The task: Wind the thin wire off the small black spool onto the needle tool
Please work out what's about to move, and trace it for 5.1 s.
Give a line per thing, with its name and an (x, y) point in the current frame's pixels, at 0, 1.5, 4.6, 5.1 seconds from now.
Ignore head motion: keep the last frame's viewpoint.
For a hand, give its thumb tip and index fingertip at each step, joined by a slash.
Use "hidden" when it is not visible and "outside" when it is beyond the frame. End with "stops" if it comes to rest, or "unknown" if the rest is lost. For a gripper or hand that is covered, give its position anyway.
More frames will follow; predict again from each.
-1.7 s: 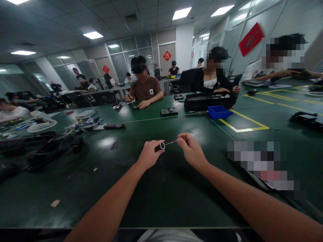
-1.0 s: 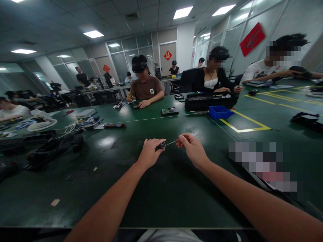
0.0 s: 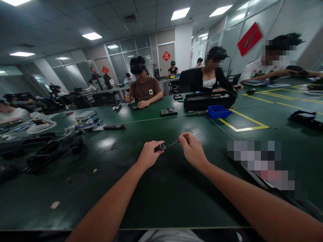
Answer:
small black cylindrical spool with silver rim: (160, 147) (156, 145) (23, 184) (23, 184)
left hand: (163, 151)/(165, 142) (156, 142)/(159, 142) (27, 180)/(26, 173) (26, 181)/(25, 174)

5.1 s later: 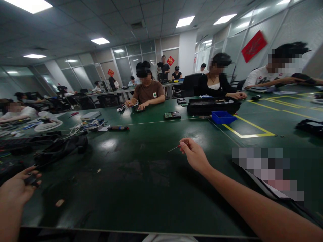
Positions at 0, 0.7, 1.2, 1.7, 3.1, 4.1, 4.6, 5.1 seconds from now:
small black cylindrical spool with silver rim: (31, 180) (63, 162) (131, 144) (161, 150) stops
thin metal needle tool with red handle: (177, 148) (177, 147) (177, 147) (178, 155) (176, 149) stops
left hand: (34, 177)/(33, 170) (67, 160)/(67, 152) (132, 143)/(136, 137) (162, 154)/(165, 146) (164, 154)/(166, 145) stops
right hand: (181, 142)/(179, 144) (181, 142)/(179, 144) (181, 142)/(180, 143) (178, 145)/(179, 150) (179, 142)/(184, 155) (178, 143)/(185, 156) (179, 144)/(177, 147) (181, 144)/(178, 147)

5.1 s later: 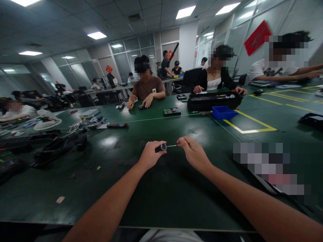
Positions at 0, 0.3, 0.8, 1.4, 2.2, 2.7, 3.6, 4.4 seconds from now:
small black cylindrical spool with silver rim: (161, 148) (160, 145) (162, 147) (163, 147) (162, 147) (161, 144) (163, 150) (154, 142)
left hand: (165, 151)/(166, 143) (164, 149)/(165, 141) (165, 151)/(166, 142) (166, 151)/(167, 142) (166, 151)/(167, 143) (164, 148)/(165, 139) (165, 153)/(168, 145) (161, 144)/(159, 142)
right hand: (181, 140)/(177, 144) (180, 138)/(178, 139) (183, 136)/(180, 139) (182, 137)/(179, 140) (181, 140)/(178, 141) (185, 134)/(183, 139) (179, 140)/(177, 141) (180, 139)/(178, 142)

